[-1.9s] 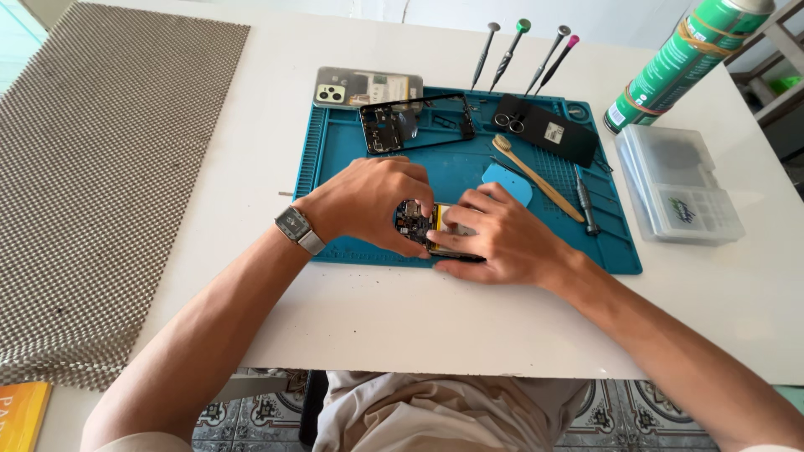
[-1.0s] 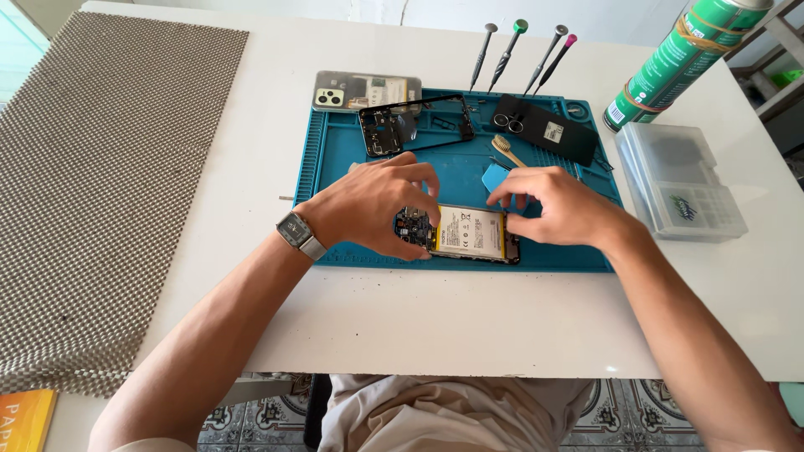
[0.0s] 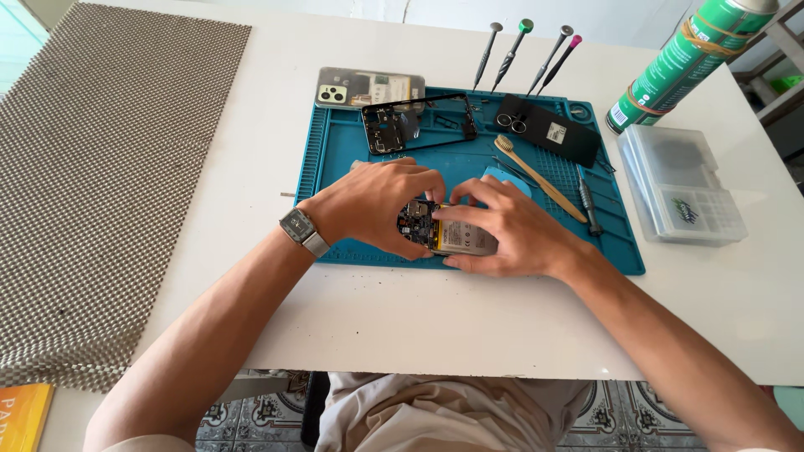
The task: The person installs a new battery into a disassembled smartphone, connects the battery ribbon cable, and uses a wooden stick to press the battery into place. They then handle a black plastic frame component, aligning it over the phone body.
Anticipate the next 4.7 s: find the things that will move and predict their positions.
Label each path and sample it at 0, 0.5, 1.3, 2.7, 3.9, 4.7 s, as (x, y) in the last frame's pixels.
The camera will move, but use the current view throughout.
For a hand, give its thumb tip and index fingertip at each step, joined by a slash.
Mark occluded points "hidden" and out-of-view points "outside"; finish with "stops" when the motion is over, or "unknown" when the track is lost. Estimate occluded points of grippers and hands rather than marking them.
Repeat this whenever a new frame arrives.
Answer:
left hand: (419, 255)/(431, 205) (420, 255)/(430, 206) (420, 255)/(429, 205) (423, 251)/(421, 223) stops
right hand: (451, 270)/(436, 220) (444, 269)/(437, 224) (439, 291)/(443, 218) (444, 285)/(433, 237) stops

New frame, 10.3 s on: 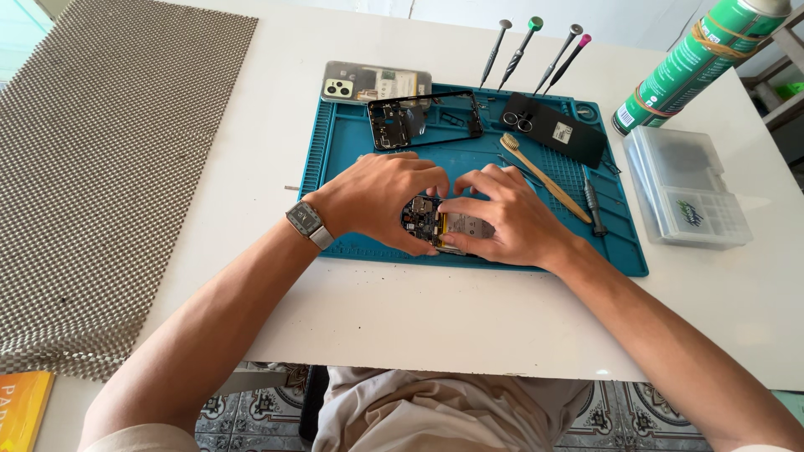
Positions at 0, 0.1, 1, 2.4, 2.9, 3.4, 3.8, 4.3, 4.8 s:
wooden toothbrush: (545, 178) (545, 178) (545, 178) (541, 172) (540, 170) (539, 170) (538, 168) (524, 152) (486, 201)
left hand: (428, 252)/(436, 199) (429, 253)/(435, 199) (429, 252)/(438, 196) (437, 257)/(427, 220) (440, 261)/(423, 223) (438, 261)/(423, 220) (438, 259)/(422, 219) (434, 262)/(428, 199) (430, 262)/(429, 195)
right hand: (448, 244)/(446, 214) (446, 244)/(446, 214) (444, 252)/(444, 208) (526, 178)/(548, 164) (524, 178)/(547, 163) (526, 178)/(546, 163) (529, 175)/(541, 169) (519, 156)/(525, 157) (490, 211)/(474, 196)

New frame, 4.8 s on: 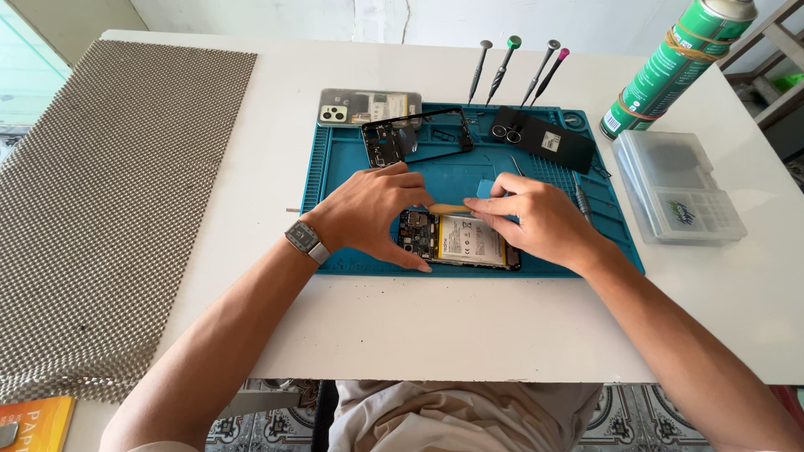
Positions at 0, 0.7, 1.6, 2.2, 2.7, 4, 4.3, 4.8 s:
wooden toothbrush: (477, 210) (465, 248) (461, 252) (456, 254) (459, 264) (475, 200) (481, 196) (486, 187)
right hand: (481, 219)/(466, 206) (453, 289)/(447, 232) (442, 292)/(440, 217) (441, 293)/(438, 232) (449, 305)/(436, 243) (470, 196)/(493, 202) (478, 189)/(498, 200) (482, 187)/(503, 196)

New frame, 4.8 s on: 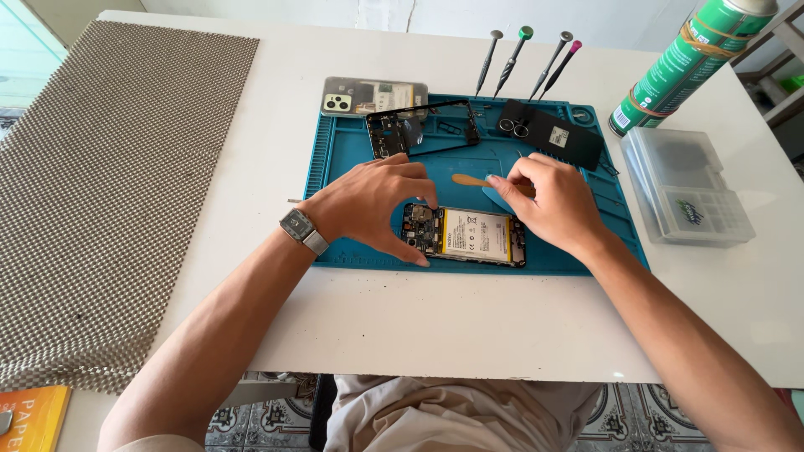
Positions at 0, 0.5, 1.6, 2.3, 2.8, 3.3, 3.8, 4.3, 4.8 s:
wooden toothbrush: (495, 183) (495, 187) (458, 222) (488, 192) (486, 200) (460, 224) (457, 228) stops
left hand: (420, 268)/(425, 208) (421, 267)/(416, 207) (422, 264)/(417, 208) (421, 250)/(435, 183) (432, 220)/(434, 189) (429, 195)/(432, 193) (427, 203)/(429, 196) stops
right hand: (490, 183)/(511, 192) (490, 187)/(512, 195) (444, 255)/(448, 212) (471, 215)/(479, 197) (470, 213)/(477, 203) (467, 231)/(445, 204) (464, 236)/(440, 208) (464, 238)/(441, 211) (458, 234)/(443, 207)

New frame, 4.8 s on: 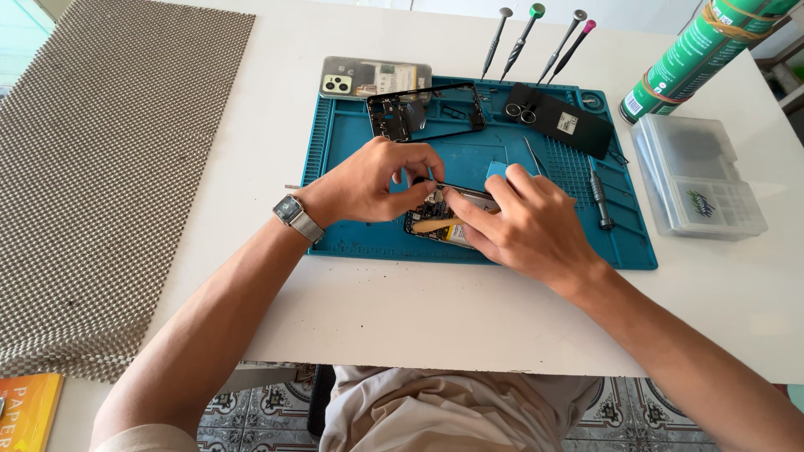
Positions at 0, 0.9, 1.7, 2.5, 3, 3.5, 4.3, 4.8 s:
right hand: (464, 222)/(450, 194) (465, 230)/(448, 195) (462, 237)/(446, 200) (463, 236)/(445, 199) (464, 238)/(450, 198) (467, 230)/(458, 181) (463, 239)/(452, 201) (465, 238)/(451, 199)

